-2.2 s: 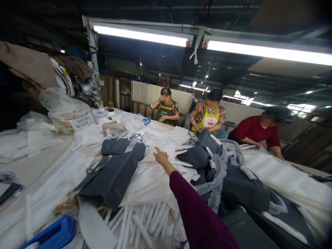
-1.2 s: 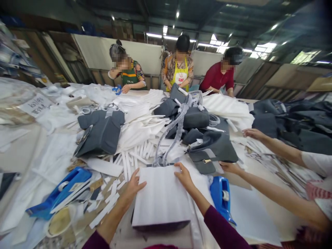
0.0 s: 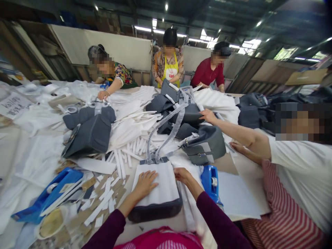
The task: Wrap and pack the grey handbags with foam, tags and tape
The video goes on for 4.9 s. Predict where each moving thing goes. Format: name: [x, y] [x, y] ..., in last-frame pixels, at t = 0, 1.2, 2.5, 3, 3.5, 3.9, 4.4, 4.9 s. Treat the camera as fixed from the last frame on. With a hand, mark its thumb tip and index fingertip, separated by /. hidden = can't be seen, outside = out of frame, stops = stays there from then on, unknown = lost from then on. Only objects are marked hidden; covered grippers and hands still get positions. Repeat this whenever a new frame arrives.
plastic-wrapped grey bag strap: [171, 136] [171, 136] [171, 136] [171, 136] [171, 136] [171, 136] [196, 163] [193, 164]
small white foam roll: hidden [184, 198] [173, 177] stops
left hand: [157, 183]/[158, 175] [168, 184]/[163, 173] [139, 184]/[138, 182] [128, 197]/[127, 188] [150, 184]/[150, 172] [148, 187]/[150, 173] [147, 188]/[149, 175] [152, 193]/[155, 181]
right hand: [173, 171]/[174, 172] [180, 199]/[176, 196] [151, 191]/[147, 179] [142, 199]/[143, 184] [158, 179]/[154, 172] [203, 159]/[200, 153] [189, 164]/[188, 154] [191, 163]/[188, 162]

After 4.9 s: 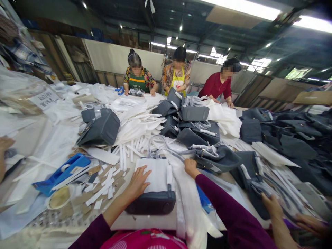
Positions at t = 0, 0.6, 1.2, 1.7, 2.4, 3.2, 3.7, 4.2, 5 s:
plastic-wrapped grey bag strap: [189, 165] [170, 183] [133, 170] [147, 176] [171, 176] [164, 169] [161, 154] [159, 157] [163, 158]
left hand: [148, 182]/[152, 173] [182, 189]/[184, 187] [130, 180]/[141, 190] [148, 185]/[149, 183] [171, 159]/[170, 162] [162, 152]/[163, 155] [165, 153]/[164, 153] [157, 157]/[158, 153] [165, 166]/[161, 160]
right hand: [187, 164]/[185, 162] [165, 171]/[162, 163] [152, 152]/[146, 152] [166, 143]/[158, 143] [168, 178]/[161, 180] [159, 169]/[158, 172] [170, 160]/[163, 171] [165, 167]/[156, 162] [166, 163]/[160, 164]

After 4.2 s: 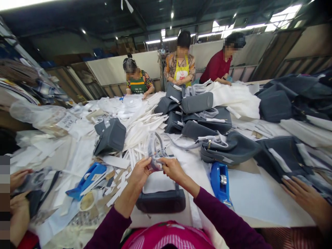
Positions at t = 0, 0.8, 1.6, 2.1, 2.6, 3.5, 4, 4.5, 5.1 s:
plastic-wrapped grey bag strap: [155, 158] [158, 158] [157, 162] [158, 162] [154, 166] [160, 161] stops
left hand: [153, 158]/[155, 154] [160, 167]/[159, 160] [158, 158]/[162, 159] [156, 159]/[161, 162] [157, 160]/[161, 165] [160, 157]/[164, 161] [161, 153]/[166, 161] [163, 154]/[165, 159] [163, 157]/[162, 163]
right hand: [164, 166]/[156, 163] [164, 162]/[159, 165] [159, 173]/[159, 177] [160, 177]/[154, 177] [158, 180]/[155, 180] [159, 175]/[158, 172] [162, 172]/[159, 171] [163, 172]/[161, 169] [164, 169]/[163, 169]

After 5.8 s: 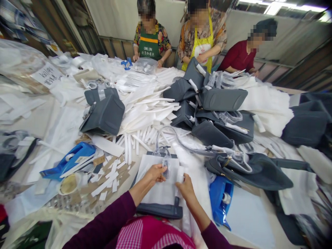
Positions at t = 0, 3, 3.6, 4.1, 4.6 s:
plastic-wrapped grey bag strap: [165, 168] [165, 179] [167, 178] stops
small white foam roll: [180, 176] [168, 177] [169, 177] [169, 178] [169, 184]
left hand: [170, 166]/[168, 169] [171, 180]/[170, 180] [173, 180]/[171, 182] [173, 181]/[171, 179] [172, 181]/[170, 180]
right hand: [177, 182]/[180, 174] [183, 173]/[185, 173] [176, 181]/[176, 179] [179, 186]/[176, 179] [169, 178]/[169, 182]

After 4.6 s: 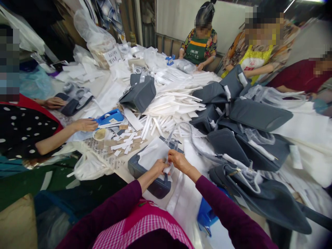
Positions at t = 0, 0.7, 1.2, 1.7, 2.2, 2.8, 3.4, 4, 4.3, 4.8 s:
small white foam roll: [169, 166] [168, 167] [167, 167] [168, 167] [172, 161] [174, 160] stops
piece of clear tape: hidden hidden hidden hidden hidden [215, 215] [205, 233] [172, 164] [170, 159] [173, 160]
right hand: [171, 160]/[169, 164] [168, 160]/[164, 159] [170, 160]/[170, 164] [173, 163]/[170, 166] [182, 161]/[177, 157] [212, 220]/[216, 221] [202, 235]/[200, 239] [174, 165]/[174, 167] [173, 163]/[173, 161] [175, 166]/[177, 163]

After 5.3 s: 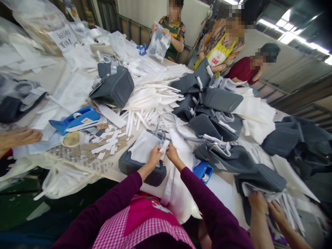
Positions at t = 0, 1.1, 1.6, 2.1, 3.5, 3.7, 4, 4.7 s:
plastic-wrapped grey bag strap: [181, 135] [178, 129] [176, 102] [181, 99] [133, 149] [127, 156] [133, 152] [137, 133]
left hand: [164, 153]/[162, 151] [152, 146]/[152, 144] [151, 127]/[151, 125] [153, 127]/[153, 127] [127, 161]/[134, 168] [126, 173]/[131, 178] [131, 158]/[137, 159] [138, 130]/[143, 131]
right hand: [165, 152]/[166, 148] [180, 133]/[180, 131] [188, 109]/[191, 110] unknown

